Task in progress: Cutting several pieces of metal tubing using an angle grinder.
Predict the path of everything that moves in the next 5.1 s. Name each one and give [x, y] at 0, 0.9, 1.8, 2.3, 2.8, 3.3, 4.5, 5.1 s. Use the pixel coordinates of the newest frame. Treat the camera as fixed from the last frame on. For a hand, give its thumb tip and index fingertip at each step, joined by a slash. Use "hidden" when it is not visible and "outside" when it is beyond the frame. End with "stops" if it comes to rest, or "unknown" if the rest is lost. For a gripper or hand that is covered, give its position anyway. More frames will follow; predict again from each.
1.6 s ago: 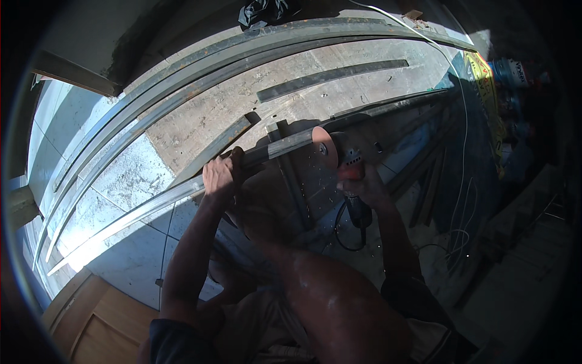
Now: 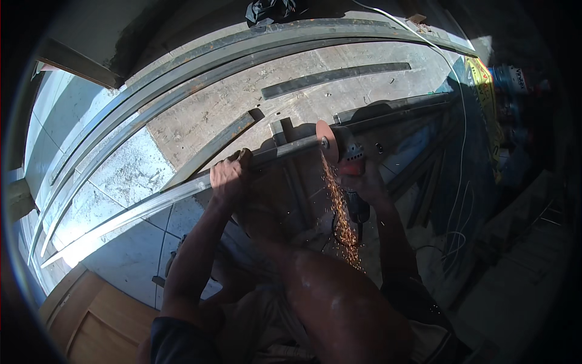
red and black angle grinder: [352, 166] [353, 169] [352, 168] [353, 165] [353, 164] [361, 175] [349, 172] [357, 177]
left hand: [248, 167]/[243, 153] [252, 168]/[242, 153] [244, 163]/[242, 163] [244, 165]/[243, 160] [246, 166]/[246, 155] [267, 178]/[248, 167] stops
right hand: [339, 179]/[343, 163] [341, 184]/[345, 167] [340, 183]/[344, 167] [339, 182]/[344, 164] [339, 179]/[344, 161] [347, 188]/[354, 170] [336, 186]/[341, 166] [344, 189]/[352, 171]

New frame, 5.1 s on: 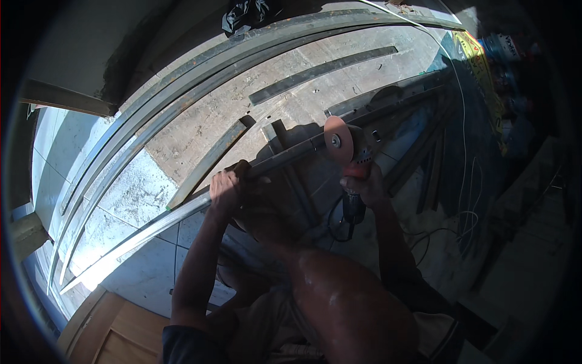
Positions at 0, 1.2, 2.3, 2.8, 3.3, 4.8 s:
red and black angle grinder: [356, 169] [362, 174] [364, 179] [362, 179] stops
long square metal tube: [198, 201] [207, 195] [246, 182] stops
left hand: [264, 180]/[245, 170] [259, 173]/[248, 160] [298, 158]/[295, 154] [300, 158]/[298, 151] [301, 159]/[299, 152] [312, 154]/[303, 149]
right hand: [343, 182]/[349, 164] [349, 188]/[356, 170] [350, 185]/[357, 176] [348, 185]/[355, 175] [346, 182]/[356, 171] [347, 180]/[356, 169]

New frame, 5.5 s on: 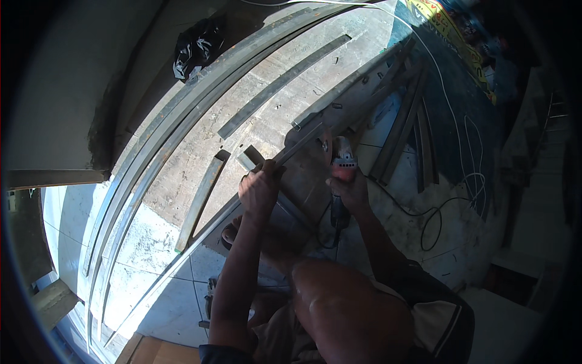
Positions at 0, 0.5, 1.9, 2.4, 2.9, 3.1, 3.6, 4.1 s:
red and black angle grinder: [343, 171] [365, 170] [363, 175] [358, 177] [351, 180] [352, 180] [355, 179] [345, 179]
long square metal tube: [229, 208] [215, 193] [208, 201] [241, 192] [224, 205] [226, 210] [213, 224] [213, 224]
left hand: [283, 170]/[272, 167] [225, 200]/[211, 202] [209, 208]/[198, 210] [253, 194]/[238, 178] [228, 220]/[216, 210] [226, 220]/[218, 209] [187, 228]/[181, 225] [206, 274]/[201, 273]
right hand: [327, 182]/[338, 167] [351, 178]/[358, 168] [353, 188]/[358, 173] [348, 189]/[354, 176] [339, 193]/[344, 181] [344, 196]/[348, 184] [243, 237]/[241, 226] [339, 188]/[341, 176]

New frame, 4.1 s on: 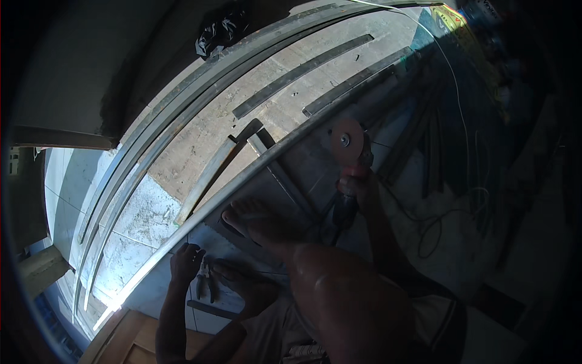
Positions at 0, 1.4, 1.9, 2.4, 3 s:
long square metal tube: [221, 197] [221, 197] [243, 155] stops
short dark metal tube: [301, 70] [330, 100] [341, 96] stops
left hand: [201, 252]/[197, 251] [236, 162]/[238, 144] [263, 157]/[262, 138] [266, 153]/[267, 136] [276, 151]/[272, 138]

